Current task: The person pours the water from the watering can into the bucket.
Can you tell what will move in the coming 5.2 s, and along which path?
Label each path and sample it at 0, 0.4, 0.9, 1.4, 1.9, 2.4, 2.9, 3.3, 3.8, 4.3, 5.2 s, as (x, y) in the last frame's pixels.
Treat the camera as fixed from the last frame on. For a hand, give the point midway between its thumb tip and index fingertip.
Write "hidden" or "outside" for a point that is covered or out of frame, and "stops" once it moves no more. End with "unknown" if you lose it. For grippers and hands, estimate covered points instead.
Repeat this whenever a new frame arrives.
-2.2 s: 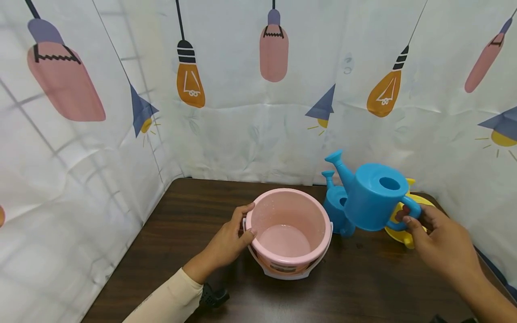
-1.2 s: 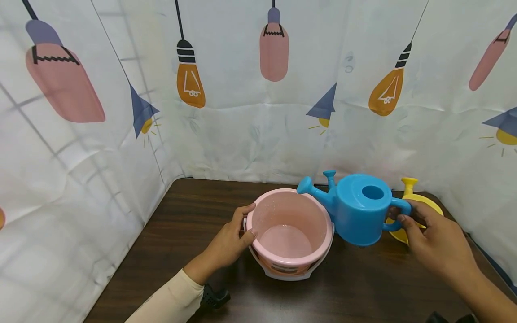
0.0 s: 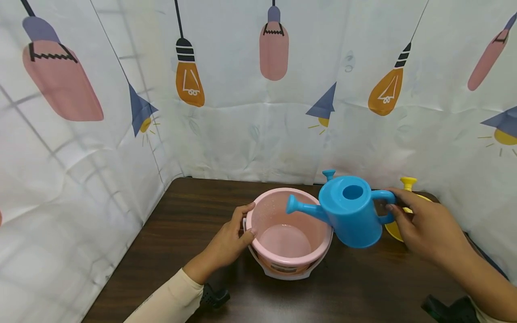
right hand: (383, 201) (376, 199) (372, 196) stops

